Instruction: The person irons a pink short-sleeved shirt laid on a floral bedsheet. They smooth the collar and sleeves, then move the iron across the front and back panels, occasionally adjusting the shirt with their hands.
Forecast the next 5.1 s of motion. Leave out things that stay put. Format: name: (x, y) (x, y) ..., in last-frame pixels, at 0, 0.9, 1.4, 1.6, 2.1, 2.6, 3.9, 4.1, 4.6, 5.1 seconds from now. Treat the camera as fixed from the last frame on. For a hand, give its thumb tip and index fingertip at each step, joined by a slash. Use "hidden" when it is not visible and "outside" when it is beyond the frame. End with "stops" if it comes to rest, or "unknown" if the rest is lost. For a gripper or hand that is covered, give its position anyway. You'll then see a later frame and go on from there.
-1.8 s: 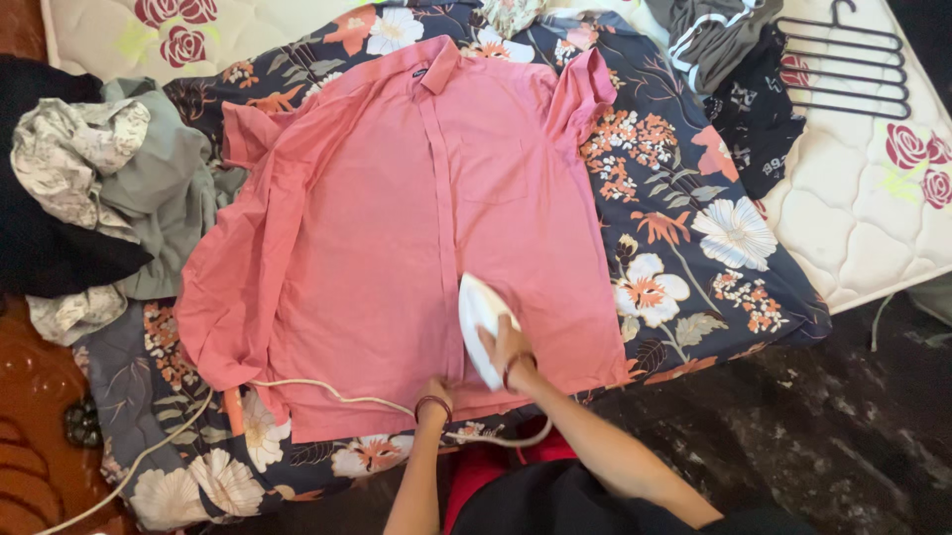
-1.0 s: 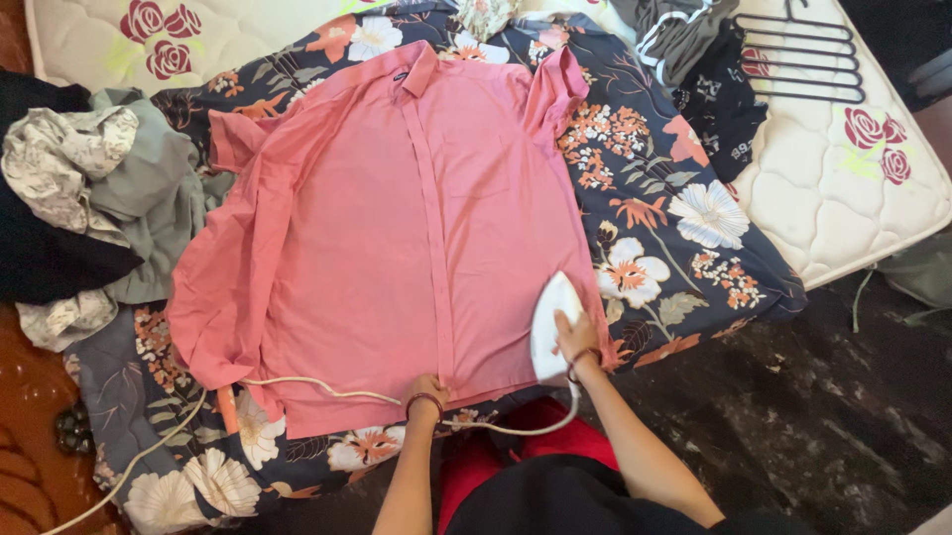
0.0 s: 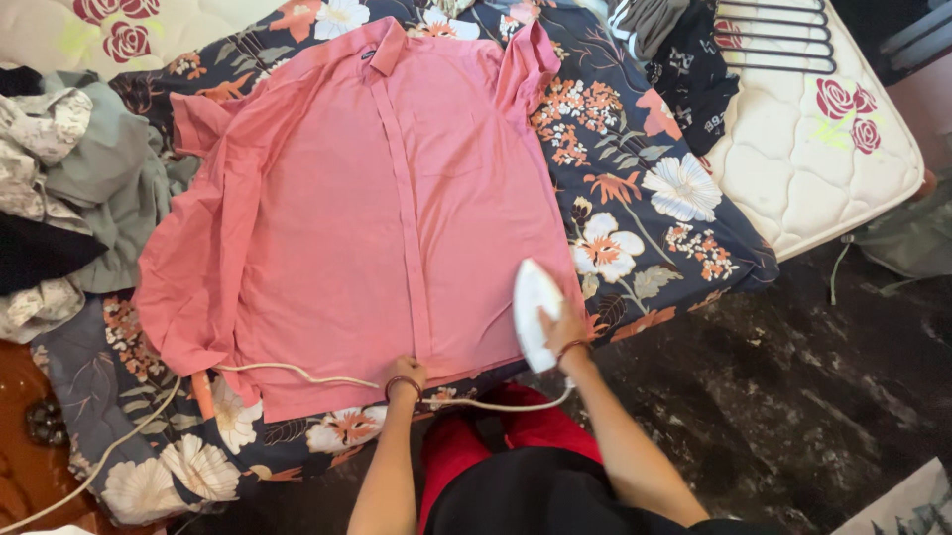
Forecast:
white electric iron: (538, 312) (481, 298) (469, 300) (471, 300) (526, 308) (540, 319) (450, 231) (480, 252) (485, 228) (471, 147)
pink short-sleeved shirt: (379, 220) (389, 209) (391, 210) (393, 210) (389, 212) (389, 212) (380, 223) (385, 232) (368, 207) (381, 198)
left hand: (423, 365)/(418, 364) (490, 315)/(471, 311) (476, 312)/(458, 311) (480, 316)/(463, 310) (544, 327)/(531, 326) (475, 337)/(467, 315) (304, 404)/(305, 393) (275, 421)/(271, 411) (308, 243)/(283, 249) (387, 172)/(380, 163)
right hand: (539, 309)/(555, 306) (563, 313)/(591, 312) (572, 317)/(585, 322) (575, 330)/(593, 332) (593, 311)/(592, 320) (550, 312)/(539, 330) (449, 229)/(461, 239) (481, 246)/(488, 258) (487, 221)/(487, 242) (470, 140)/(482, 148)

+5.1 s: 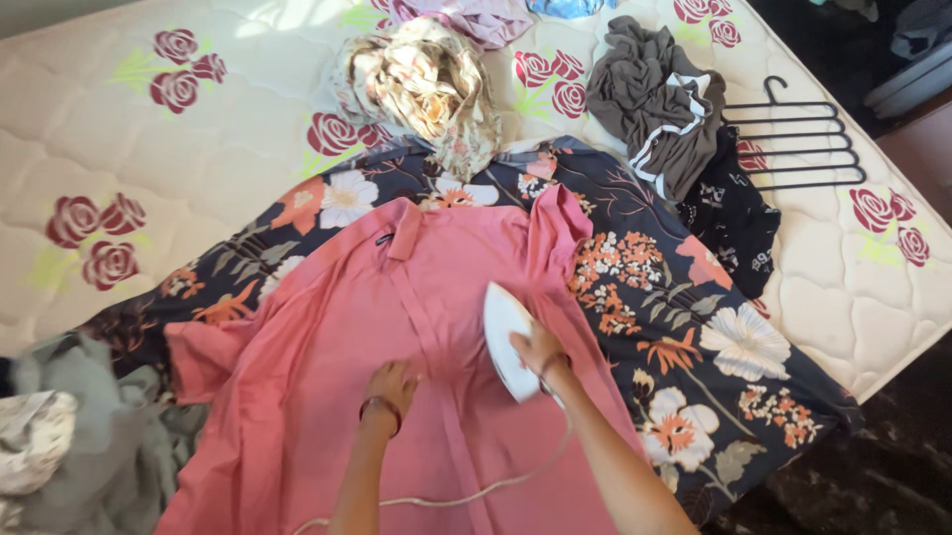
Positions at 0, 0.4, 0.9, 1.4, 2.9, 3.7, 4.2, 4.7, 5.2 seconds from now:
white electric iron: (512, 340) (518, 357) (449, 270) (443, 297) (438, 273) (479, 266) (502, 296) stops
pink short-sleeved shirt: (415, 409) (405, 392) (396, 385) (386, 384) (395, 390) (391, 392) (390, 388) (410, 378) (416, 372)
left hand: (418, 376)/(406, 363) (400, 250)/(381, 249) (395, 250)/(391, 254) (404, 224)/(399, 233) (395, 234)/(392, 228) (393, 239)/(390, 235) (408, 240)/(389, 219) (466, 236)/(465, 225) (524, 274)/(489, 284)
right hand: (511, 337)/(523, 336) (516, 347)/(529, 348) (439, 250)/(456, 256) (427, 274)/(449, 279) (421, 251)/(442, 249) (467, 247)/(490, 244) (494, 277)/(514, 284) (601, 270)/(606, 268) (601, 284)/(609, 282)

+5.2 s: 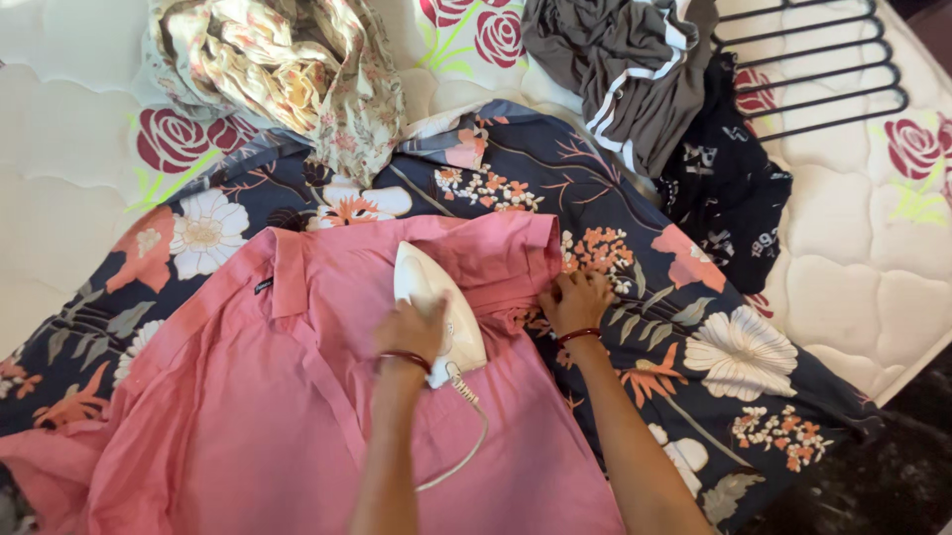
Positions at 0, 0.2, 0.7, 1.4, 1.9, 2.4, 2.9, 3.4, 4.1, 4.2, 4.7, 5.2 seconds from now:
white electric iron: (436, 311) (424, 299) (392, 298) (428, 282) (451, 255) (461, 264) (433, 224) (453, 257) (424, 277) (418, 288) (442, 311) (469, 296)
left hand: (444, 301)/(405, 311) (430, 305)/(400, 296) (409, 292)/(380, 284) (457, 282)/(433, 267) (482, 236)/(454, 224) (496, 247)/(476, 227) (471, 212)/(440, 196) (487, 252)/(466, 228) (455, 276)/(425, 264) (452, 290)/(421, 279) (473, 327)/(447, 310) (509, 306)/(486, 289)
right hand: (545, 293)/(555, 289) (548, 295)/(555, 288) (549, 288)/(554, 283) (545, 295)/(554, 298) (550, 293)/(556, 294) (554, 294)/(558, 297) (554, 294)/(556, 293) (555, 294)/(553, 297) (542, 282)/(549, 285) (541, 276)/(548, 282) (556, 280)/(570, 276) (551, 324)/(559, 332)

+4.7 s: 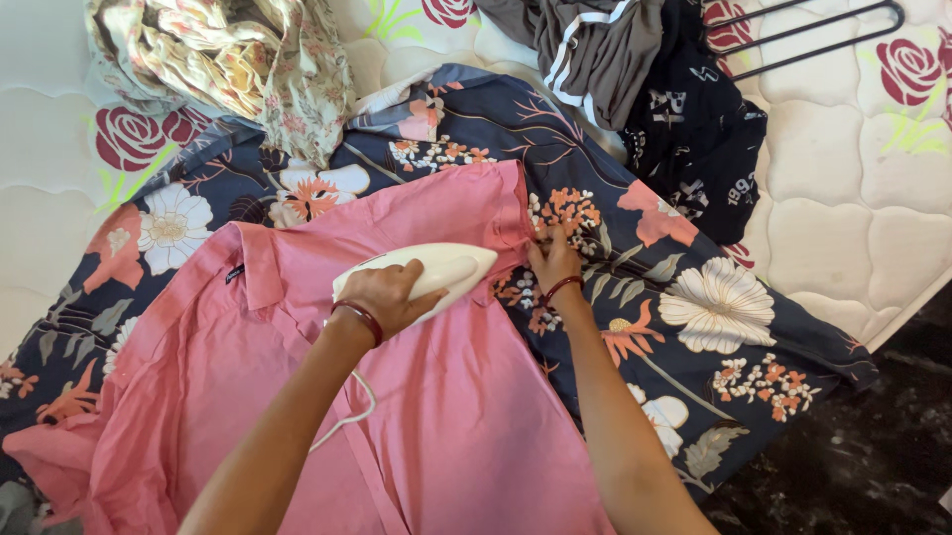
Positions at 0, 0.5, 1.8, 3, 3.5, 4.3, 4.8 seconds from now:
white electric iron: (416, 281) (446, 263) (442, 253) (245, 406) (354, 323) (356, 318) (370, 310)
pink short-sleeved shirt: (306, 425) (305, 416) (304, 420) (309, 444) stops
left hand: (438, 295)/(412, 280) (476, 271)/(454, 255) (473, 265)/(452, 247) (247, 416)/(217, 421) (387, 319)/(365, 308) (370, 308)/(343, 304) (390, 297)/(363, 286)
right hand: (529, 240)/(544, 235) (524, 286)/(535, 293) (491, 349)/(510, 349) (399, 374)/(374, 348) (452, 372)/(463, 334) (453, 368)/(464, 328) (457, 366)/(469, 327)

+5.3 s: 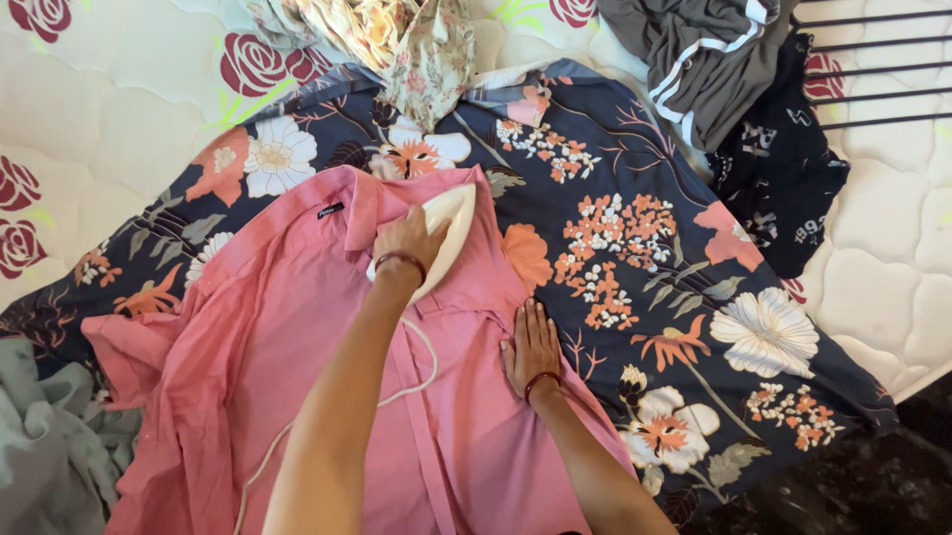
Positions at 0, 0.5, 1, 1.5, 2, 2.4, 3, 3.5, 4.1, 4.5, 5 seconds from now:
white electric iron: (430, 239) (436, 315) (433, 307) (437, 253) (432, 321) (457, 234) (415, 373) (362, 392) (455, 288) (499, 231) (485, 230)
pink short-sleeved shirt: (360, 383) (360, 383) (360, 383) (360, 383) (360, 383) (360, 383) (360, 383) (372, 389) (374, 377) (369, 363) (369, 361)
left hand: (448, 222)/(420, 220) (458, 311)/(429, 311) (455, 298)/(427, 304) (457, 240)/(429, 250) (454, 312)/(425, 323) (482, 219)/(454, 228) (429, 367)/(399, 375) (361, 397)/(334, 413) (463, 285)/(429, 290) (525, 208)/(492, 208) (507, 219)/(475, 221)
right hand: (505, 343)/(524, 308) (505, 341)/(524, 307) (506, 342)/(525, 308) (505, 342)/(523, 308) (504, 343)/(523, 308) (505, 342)/(524, 308) (502, 341)/(524, 306) (480, 278)/(484, 279) (597, 253)/(620, 246) (598, 266)/(611, 258) (599, 272)/(603, 269)

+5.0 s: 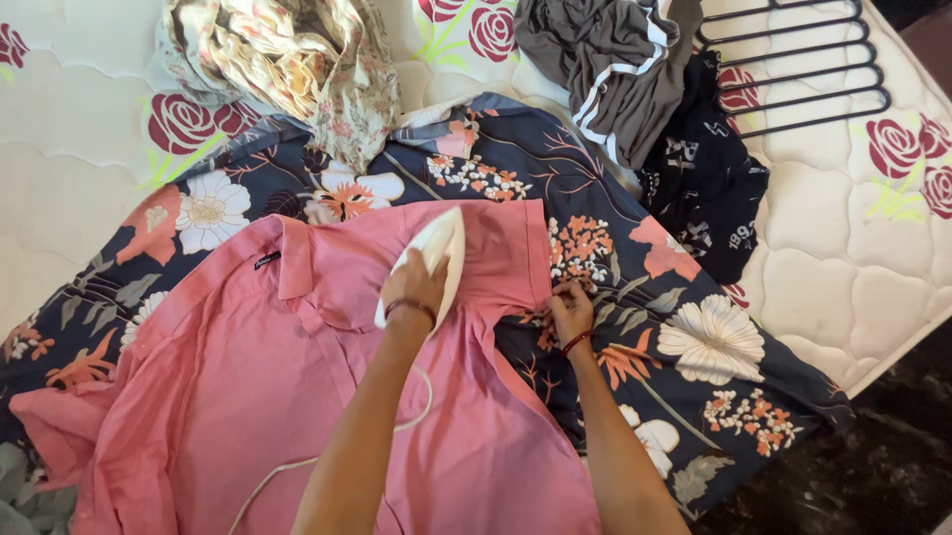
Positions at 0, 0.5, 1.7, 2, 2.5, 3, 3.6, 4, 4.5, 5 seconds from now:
white electric iron: (425, 270) (414, 294) (472, 258) (444, 296) (444, 294) (442, 309) (446, 319) (381, 447) outside outside
pink short-sleeved shirt: (318, 419) (323, 417) (317, 409) (311, 414) (308, 413) (307, 412) (320, 423) (343, 422) (340, 500) (340, 500)
left hand: (446, 259)/(416, 263) (431, 275)/(401, 283) (509, 252)/(481, 245) (476, 295)/(450, 286) (464, 294)/(442, 278) (474, 307)/(453, 294) (478, 324)/(457, 306) (390, 440)/(358, 434) outside outside
right hand: (550, 297)/(553, 293) (517, 240)/(538, 247) (555, 226)/(546, 233) (533, 286)/(539, 278) (536, 245)/(543, 244) (501, 370)/(521, 373) (511, 381)/(519, 394) (557, 370)/(564, 372) outside outside

